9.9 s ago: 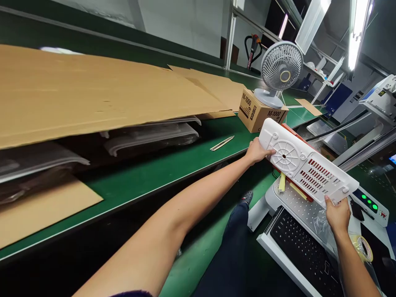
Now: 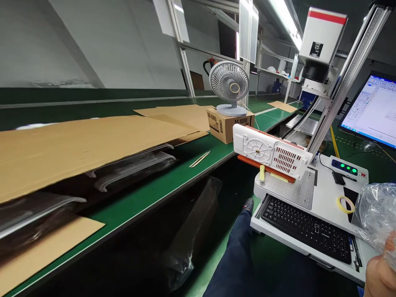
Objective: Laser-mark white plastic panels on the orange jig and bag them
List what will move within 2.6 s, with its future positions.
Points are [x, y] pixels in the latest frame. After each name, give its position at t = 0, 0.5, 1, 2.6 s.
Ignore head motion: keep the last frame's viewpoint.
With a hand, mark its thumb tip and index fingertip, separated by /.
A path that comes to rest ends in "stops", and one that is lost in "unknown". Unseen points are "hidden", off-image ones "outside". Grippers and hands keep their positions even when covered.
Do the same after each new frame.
clear plastic bag: hidden [332, 244] [315, 287] [300, 232]

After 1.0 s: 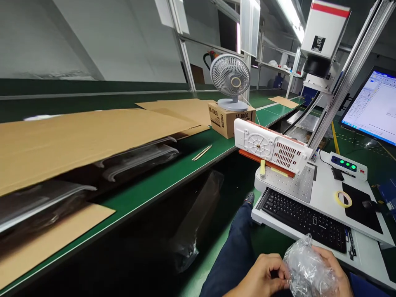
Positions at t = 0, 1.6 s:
clear plastic bag: [310, 271] [298, 222]
left hand: [294, 291]/[287, 287] [258, 201]/[260, 204]
right hand: [311, 279]/[311, 248] [298, 212]/[300, 216]

